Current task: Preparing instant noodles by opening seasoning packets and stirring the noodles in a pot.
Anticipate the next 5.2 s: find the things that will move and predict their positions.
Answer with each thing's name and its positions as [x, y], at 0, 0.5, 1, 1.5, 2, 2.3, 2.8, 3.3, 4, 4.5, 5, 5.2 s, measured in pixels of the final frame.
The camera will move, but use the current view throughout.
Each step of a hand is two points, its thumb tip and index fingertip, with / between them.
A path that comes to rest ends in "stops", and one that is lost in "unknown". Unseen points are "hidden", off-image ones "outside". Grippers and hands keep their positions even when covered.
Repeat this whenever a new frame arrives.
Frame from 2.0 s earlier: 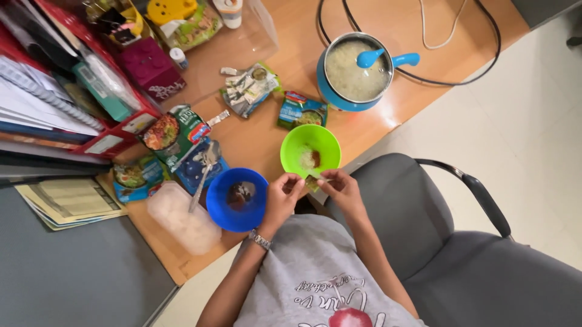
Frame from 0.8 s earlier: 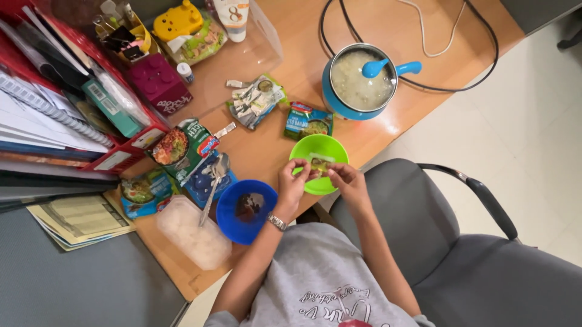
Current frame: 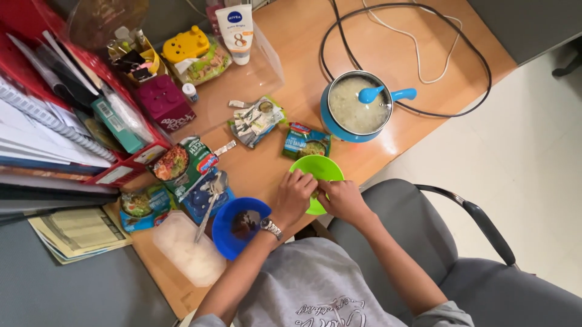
small clear seasoning sachet: [316, 190] [318, 186] [295, 181] [312, 184] [312, 191] [313, 194] [307, 191] [308, 190] [310, 190] [313, 195] stops
left hand: [312, 186]/[312, 189] [313, 182]/[313, 187] [306, 181]/[296, 177] [320, 187]/[302, 178] [316, 192]/[303, 186] [311, 187]/[306, 189] [306, 188]/[304, 189] [308, 188]/[307, 193] [305, 185]/[304, 189] [308, 187]/[309, 195] [312, 190]/[312, 196] [315, 191]/[314, 194]
right hand: [320, 193]/[324, 190] [324, 180]/[320, 188] [326, 183]/[327, 181] [321, 191]/[322, 192] [319, 196]/[319, 196] [318, 196]/[319, 196] [327, 186]/[324, 186] [274, 134]/[272, 135] [315, 191]/[317, 195] [315, 196]/[316, 201] [323, 196]/[320, 202] [326, 196]/[322, 200]

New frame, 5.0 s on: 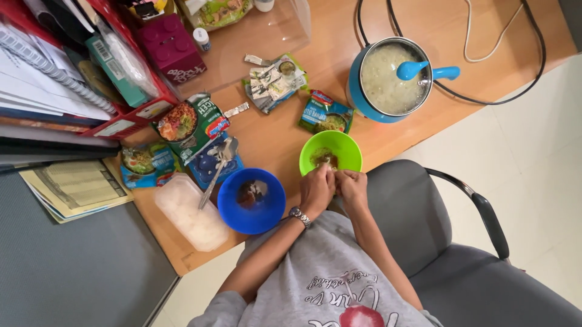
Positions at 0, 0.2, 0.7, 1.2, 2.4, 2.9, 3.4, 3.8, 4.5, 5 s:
small clear seasoning sachet: [331, 172] [331, 169] [330, 170] [330, 171] [298, 86] [296, 79] hidden hidden hidden hidden
white tissue: hidden hidden hidden hidden hidden hidden hidden outside outside [275, 116]
left hand: [330, 169]/[328, 175] [334, 172]/[331, 175] [325, 164]/[322, 171] [333, 171]/[327, 174] [257, 180]/[272, 180] [215, 50]/[216, 53] [205, 9]/[211, 16] outside outside [277, 132]/[263, 126]
right hand: [338, 175]/[334, 181] [341, 174]/[336, 179] [342, 175]/[340, 177] [335, 179]/[335, 180] [302, 84]/[304, 81] [293, 76]/[303, 73] [315, 98]/[315, 90] [320, 105]/[319, 99] [322, 90]/[316, 85] [270, 123]/[271, 120]

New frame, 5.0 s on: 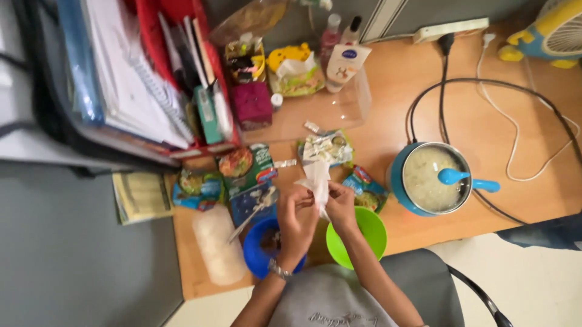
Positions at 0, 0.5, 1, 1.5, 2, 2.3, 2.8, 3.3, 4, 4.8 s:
metal spoon: [255, 213] [255, 213] [255, 213] [255, 213] [257, 207] [258, 204] [348, 252] [413, 258] [382, 217] [517, 172]
left hand: [318, 202]/[307, 193] [312, 190]/[308, 188] [303, 202]/[310, 200] [278, 213]/[274, 212] [239, 232]/[232, 233] [236, 227]/[232, 233] [317, 269]/[316, 272] [265, 257]/[251, 238] [265, 252]/[258, 230] [455, 197]/[457, 184]
right hand: [312, 187]/[313, 185] [312, 208]/[317, 184] [321, 208]/[314, 205] [325, 195]/[314, 191] [325, 204]/[323, 187] [386, 231]/[385, 214] [326, 266]/[316, 244] [400, 264]/[383, 256] [389, 229]/[382, 229] [534, 206]/[526, 196]

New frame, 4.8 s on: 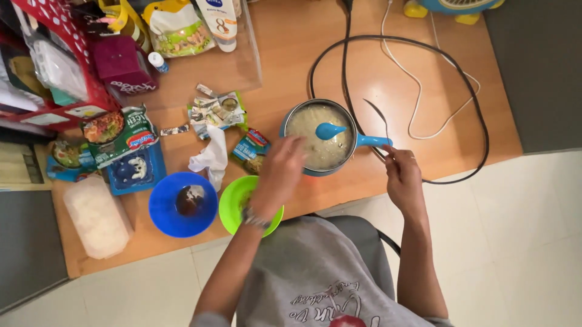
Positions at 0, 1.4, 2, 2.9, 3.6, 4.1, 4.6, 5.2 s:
metal spoon: [385, 127] [412, 119] [411, 123] [412, 125] [383, 141] [363, 145] [350, 156] [345, 170]
glass pot lid with blue handle: [319, 135] [318, 142] [316, 140] [327, 123] [291, 129] [272, 125] [270, 123] [275, 121]
left hand: [308, 152]/[307, 138] [326, 151]/[329, 128] [326, 140]/[330, 128] [330, 123]/[327, 108] [280, 137]/[268, 125] [259, 136]/[248, 126] [259, 133]/[252, 121] [260, 132]/[254, 119]
right hand: [391, 159]/[384, 150] [396, 152]/[383, 150] [400, 156]/[388, 155] [408, 156]/[394, 154] [390, 167]/[383, 159] [383, 157]/[383, 152] [380, 162]/[370, 154] [352, 168]/[350, 162]

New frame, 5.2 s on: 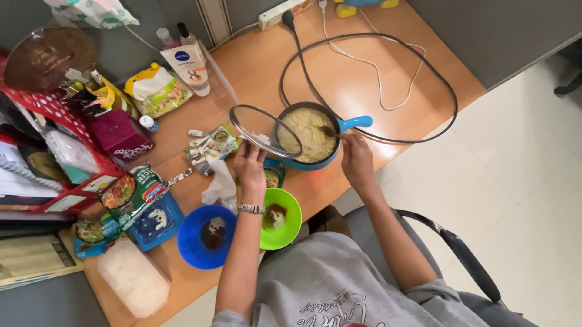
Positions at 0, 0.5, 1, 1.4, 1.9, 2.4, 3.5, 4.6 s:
metal spoon: [337, 135] [324, 140] [331, 133] [334, 140] [315, 149] [328, 135] [317, 152] [321, 143]
glass pot lid with blue handle: [266, 131] [265, 129] [264, 130] [263, 129] [259, 129] [255, 130] [236, 145] [236, 148]
left hand: [256, 140]/[248, 133] [255, 138]/[246, 130] [254, 139]/[248, 132] [254, 138]/[247, 131] [250, 138]/[243, 132] [245, 138]/[243, 134] [226, 151]/[225, 147] [226, 154]/[225, 149]
right hand: [345, 141]/[341, 136] [353, 137]/[343, 138] [348, 140]/[341, 135] [351, 138]/[345, 138] [330, 147]/[324, 145] [337, 139]/[335, 136] [335, 149]/[332, 150] [338, 140]/[332, 139]

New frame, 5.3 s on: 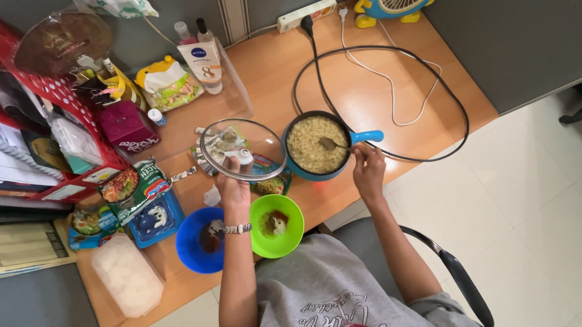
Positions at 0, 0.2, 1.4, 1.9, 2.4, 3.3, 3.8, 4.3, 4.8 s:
metal spoon: [340, 146] [344, 138] [329, 153] [335, 159] [349, 134] [343, 137] [347, 151] [354, 142] [345, 138]
right hand: [358, 148]/[353, 146] [359, 144]/[354, 142] [341, 158]/[339, 155] [352, 161]/[347, 159] [359, 145]/[353, 142] [367, 140]/[361, 136] [365, 149]/[360, 149] [382, 130]/[378, 133] [364, 120]/[361, 124]

